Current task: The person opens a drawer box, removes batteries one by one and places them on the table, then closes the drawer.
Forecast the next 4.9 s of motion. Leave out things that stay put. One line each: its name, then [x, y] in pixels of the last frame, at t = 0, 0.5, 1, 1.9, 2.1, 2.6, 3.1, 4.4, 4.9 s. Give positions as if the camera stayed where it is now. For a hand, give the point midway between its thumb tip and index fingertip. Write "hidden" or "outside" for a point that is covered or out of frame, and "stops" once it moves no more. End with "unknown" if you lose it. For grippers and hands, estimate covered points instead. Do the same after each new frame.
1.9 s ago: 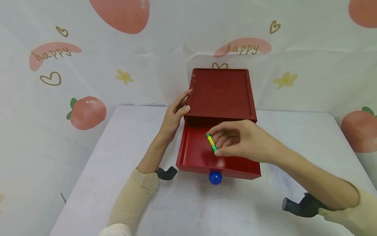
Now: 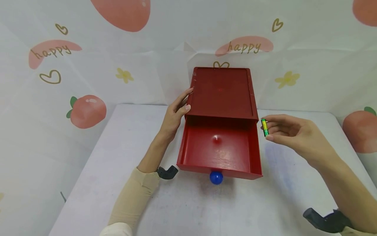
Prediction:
green and yellow battery: [265, 128] [269, 127] [269, 130] [267, 133] [267, 134] [266, 137] [264, 140] [261, 145] [261, 145]
right hand: [267, 130] [270, 130] [270, 132] [268, 135] [268, 136] [267, 138] [265, 143] [262, 146] [264, 142]

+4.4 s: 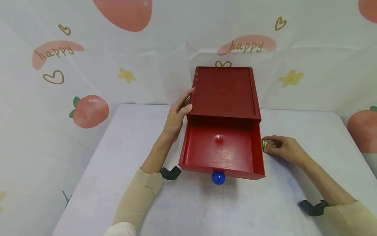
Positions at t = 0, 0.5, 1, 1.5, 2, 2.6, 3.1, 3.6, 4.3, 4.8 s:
right hand: [265, 146] [267, 142] [267, 143] [262, 154] [258, 166] [243, 179] [233, 188] [225, 190] [215, 185] [213, 178]

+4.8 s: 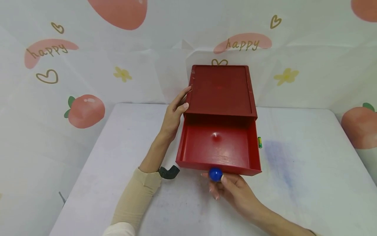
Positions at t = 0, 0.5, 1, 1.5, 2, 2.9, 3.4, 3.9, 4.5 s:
red drawer with blue knob: [219, 145] [219, 142] [221, 137] [220, 132] [220, 130] [220, 126] [220, 123] stops
right hand: [210, 177] [211, 172] [214, 162] [214, 152] [214, 144] [214, 132] [213, 129] [213, 127] [213, 133]

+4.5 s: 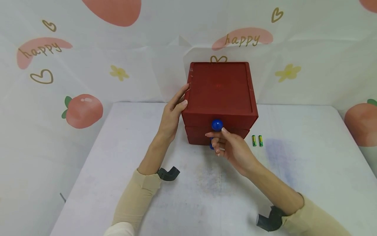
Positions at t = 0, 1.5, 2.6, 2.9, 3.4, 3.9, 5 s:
red drawer with blue knob: [212, 136] [212, 136] [215, 135] [215, 136] [216, 138] [216, 141] [217, 146]
right hand: [212, 133] [211, 142] [211, 140] [210, 142] [211, 147] [210, 153] [211, 166]

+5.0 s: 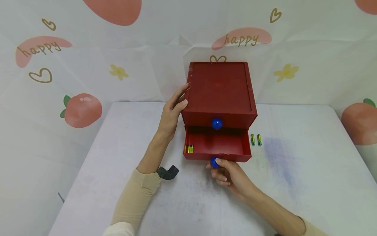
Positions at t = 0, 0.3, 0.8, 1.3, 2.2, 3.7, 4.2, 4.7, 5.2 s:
red drawer with blue knob: [217, 144] [217, 146] [216, 150] [216, 152] stops
right hand: [211, 165] [210, 168] [208, 175] [209, 179] [208, 184] [210, 200] [207, 187] [201, 173] [195, 169]

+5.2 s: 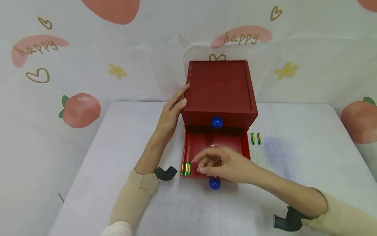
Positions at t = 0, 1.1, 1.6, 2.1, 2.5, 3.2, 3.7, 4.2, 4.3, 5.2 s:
green and yellow battery: [188, 168] [188, 168] [188, 168] [188, 168] [189, 167] [191, 159] [191, 158] [191, 157] [191, 158] [204, 154]
right hand: [196, 169] [190, 168] [189, 169] [187, 171] [187, 170] [188, 162] [187, 163] [187, 162] [188, 162] [201, 158]

